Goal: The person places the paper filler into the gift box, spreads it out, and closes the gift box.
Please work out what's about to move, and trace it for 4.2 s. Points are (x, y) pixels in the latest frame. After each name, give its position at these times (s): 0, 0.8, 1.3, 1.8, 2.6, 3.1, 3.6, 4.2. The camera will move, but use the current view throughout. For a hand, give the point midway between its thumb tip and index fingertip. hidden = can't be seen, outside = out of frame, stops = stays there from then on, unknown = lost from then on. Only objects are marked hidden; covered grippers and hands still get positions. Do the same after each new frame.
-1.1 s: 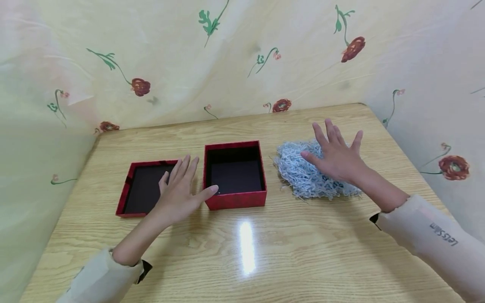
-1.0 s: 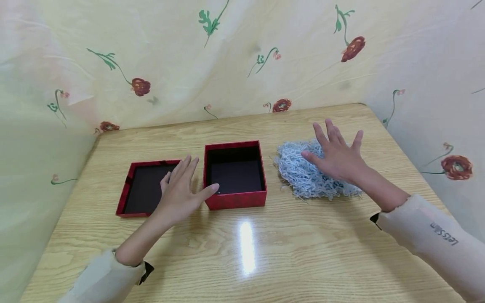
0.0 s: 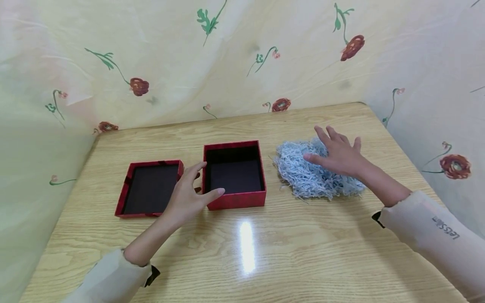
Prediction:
right hand: (318, 140) (319, 142) (317, 143) (315, 151) (311, 164) (310, 166) (314, 166) (320, 163)

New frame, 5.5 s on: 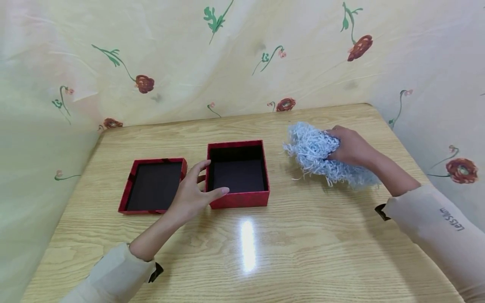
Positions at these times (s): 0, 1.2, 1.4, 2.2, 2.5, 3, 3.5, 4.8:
light blue shredded paper filler: (323, 156) (319, 137) (316, 136) (301, 135) (294, 134) (283, 136) (275, 138) (248, 147)
right hand: (332, 147) (326, 130) (323, 129) (309, 127) (301, 127) (293, 127) (283, 129) (259, 136)

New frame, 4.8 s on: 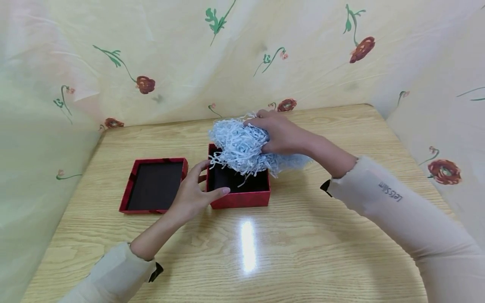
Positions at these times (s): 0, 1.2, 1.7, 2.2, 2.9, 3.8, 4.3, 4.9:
light blue shredded paper filler: (249, 149) (231, 166) (232, 167) (232, 167) (236, 168) (239, 169) (237, 173) (235, 174)
right hand: (260, 138) (237, 159) (235, 165) (233, 164) (224, 156) (222, 161) (230, 151) (233, 155)

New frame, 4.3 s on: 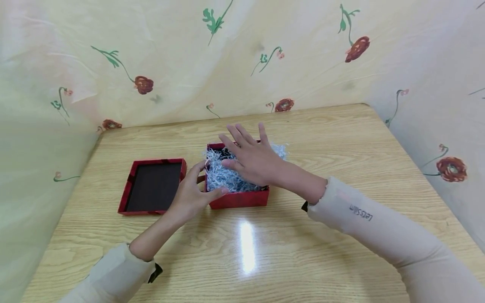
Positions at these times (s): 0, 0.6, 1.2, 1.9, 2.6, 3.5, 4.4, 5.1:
right hand: (228, 149) (231, 153) (221, 164) (225, 174) (218, 161) (228, 160) (224, 176) (222, 166)

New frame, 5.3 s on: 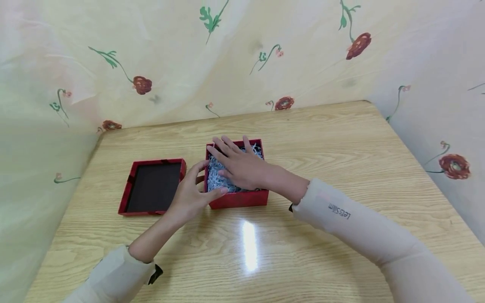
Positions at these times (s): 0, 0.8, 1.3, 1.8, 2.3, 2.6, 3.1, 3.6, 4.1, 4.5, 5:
right hand: (220, 160) (225, 176) (224, 172) (231, 155) (229, 155) (227, 153) (224, 153) (218, 154) (207, 145) (199, 149) (183, 162)

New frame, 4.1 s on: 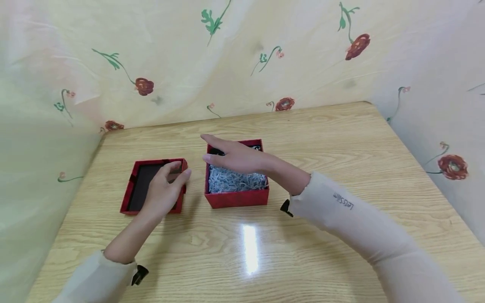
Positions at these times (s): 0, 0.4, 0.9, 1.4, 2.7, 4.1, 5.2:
red gift box lid with black lining: (154, 186) (154, 186) (154, 186) (154, 186) (155, 186) (148, 178) (152, 149)
left hand: (193, 164) (164, 162) (135, 166) unknown
right hand: (210, 145) (202, 149) (186, 162) (173, 190) (178, 192) (171, 182) (185, 153)

